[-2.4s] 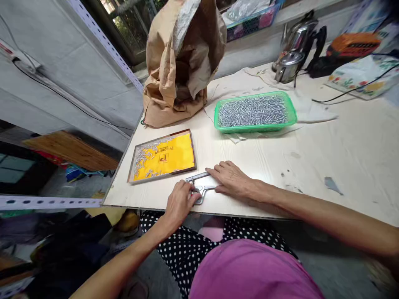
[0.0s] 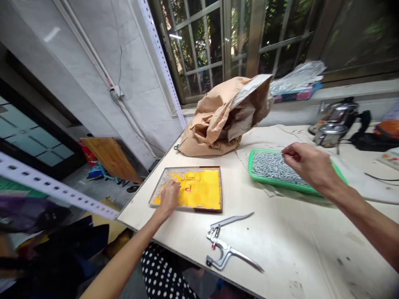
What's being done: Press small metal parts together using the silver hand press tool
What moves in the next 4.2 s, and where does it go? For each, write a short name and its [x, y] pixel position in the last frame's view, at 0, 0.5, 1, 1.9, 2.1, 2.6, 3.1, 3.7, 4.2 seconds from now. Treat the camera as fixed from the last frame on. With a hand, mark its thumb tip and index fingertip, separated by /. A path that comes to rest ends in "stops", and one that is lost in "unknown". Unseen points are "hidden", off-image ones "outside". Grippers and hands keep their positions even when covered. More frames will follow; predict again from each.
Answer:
silver hand press tool: [223, 245] [221, 241] [221, 241] [220, 240] [221, 239] [221, 240] [221, 238] [235, 242] [236, 234]
small metal pin: hidden hidden [190, 197] [212, 248] [213, 249] [213, 250] [213, 249] hidden hidden
left hand: [177, 187]/[179, 189] [178, 186]/[179, 189] [188, 201]/[190, 201] [218, 250]/[212, 251] [218, 251]/[211, 256] [216, 250]/[211, 257] [220, 249]/[212, 253] [241, 256]/[242, 231] [253, 250]/[256, 235]
right hand: [283, 154]/[281, 155] [243, 257]/[241, 258] [240, 255]/[243, 260] [241, 254]/[240, 257] [241, 253]/[241, 256] [240, 260]/[238, 235] [245, 252]/[237, 221] [245, 249]/[236, 224] [258, 253]/[254, 238]

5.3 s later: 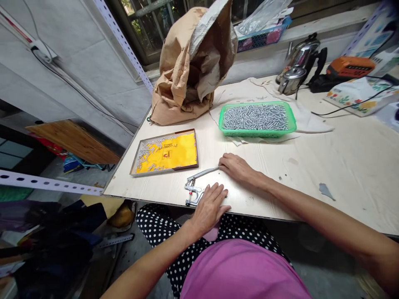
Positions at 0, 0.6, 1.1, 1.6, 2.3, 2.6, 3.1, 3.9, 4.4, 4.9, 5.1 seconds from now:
silver hand press tool: [196, 188] [195, 190] [197, 188] [197, 188] [198, 187] [198, 187] [198, 187] [199, 187] [211, 181] [211, 179] [211, 178]
left hand: [229, 207]/[230, 192] [228, 211]/[228, 196] [159, 166]/[163, 168] unknown
right hand: [221, 165]/[221, 166] [187, 199]/[189, 201] [232, 107]/[231, 108] [232, 148]/[230, 150] [216, 192]/[217, 194] [216, 192]/[216, 197] [215, 195]/[215, 189] [215, 191]/[216, 181] [221, 190]/[220, 180] [218, 180]/[221, 182] [218, 182]/[220, 174]

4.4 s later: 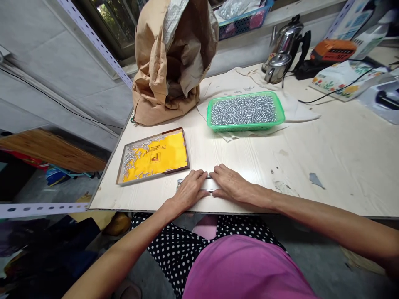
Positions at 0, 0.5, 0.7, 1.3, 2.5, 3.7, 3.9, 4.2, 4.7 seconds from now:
silver hand press tool: [203, 184] [203, 181] [203, 180] [190, 174] [200, 178] [219, 168] [219, 168] [219, 168] hidden
left hand: [209, 191]/[209, 177] [213, 181]/[208, 184] [212, 184]/[210, 176] [231, 215]/[229, 200] [184, 184]/[187, 182] [207, 112]/[204, 109] [206, 113]/[203, 112] [196, 114]/[195, 113] [197, 117]/[199, 116]
right hand: [214, 192]/[212, 181] [210, 181]/[213, 183] [211, 183]/[211, 175] [212, 154]/[214, 156] [213, 183]/[215, 184] [240, 126]/[239, 112] [226, 118]/[228, 102] [222, 112]/[223, 99] [243, 87]/[245, 83]

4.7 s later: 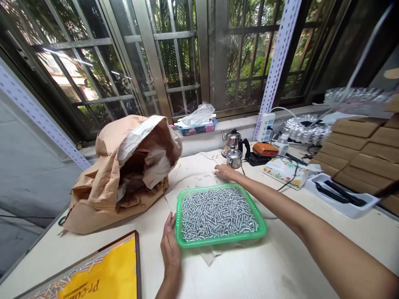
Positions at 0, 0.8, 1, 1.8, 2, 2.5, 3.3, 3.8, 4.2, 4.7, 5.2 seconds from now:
right hand: [214, 174]/[215, 170] [213, 174]/[215, 174] [215, 168]/[217, 168] [220, 175]/[221, 170] [221, 175]/[222, 170] [226, 169]/[225, 170] [218, 172]/[218, 174] [208, 171]/[210, 170] [208, 175]/[209, 171] [212, 160]/[213, 161] [209, 175]/[207, 175]

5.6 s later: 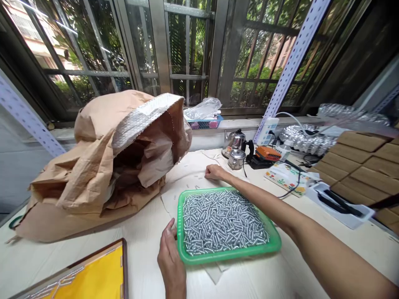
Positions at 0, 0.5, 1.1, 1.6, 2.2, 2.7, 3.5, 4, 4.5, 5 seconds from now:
right hand: [204, 175]/[205, 173] [207, 173]/[209, 174] [209, 172]/[206, 173] [212, 167]/[213, 168] [213, 171]/[214, 169] [216, 162]/[217, 164] [203, 178]/[200, 179] [199, 174]/[197, 174] [199, 172]/[200, 175] [190, 163]/[189, 163]

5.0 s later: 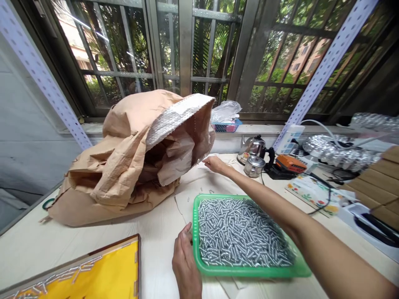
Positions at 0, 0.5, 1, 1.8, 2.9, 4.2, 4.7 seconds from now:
left hand: [183, 233]/[188, 225] [183, 233]/[188, 226] [183, 232]/[188, 225] [183, 232]/[189, 225] [185, 248]/[190, 224] [184, 250]/[190, 224] [187, 245]/[190, 223]
right hand: [205, 165]/[203, 165] [196, 170]/[197, 165] [226, 178]/[224, 179] [211, 194]/[209, 191] [207, 176]/[208, 180] [207, 180]/[212, 178] [207, 184]/[211, 185]

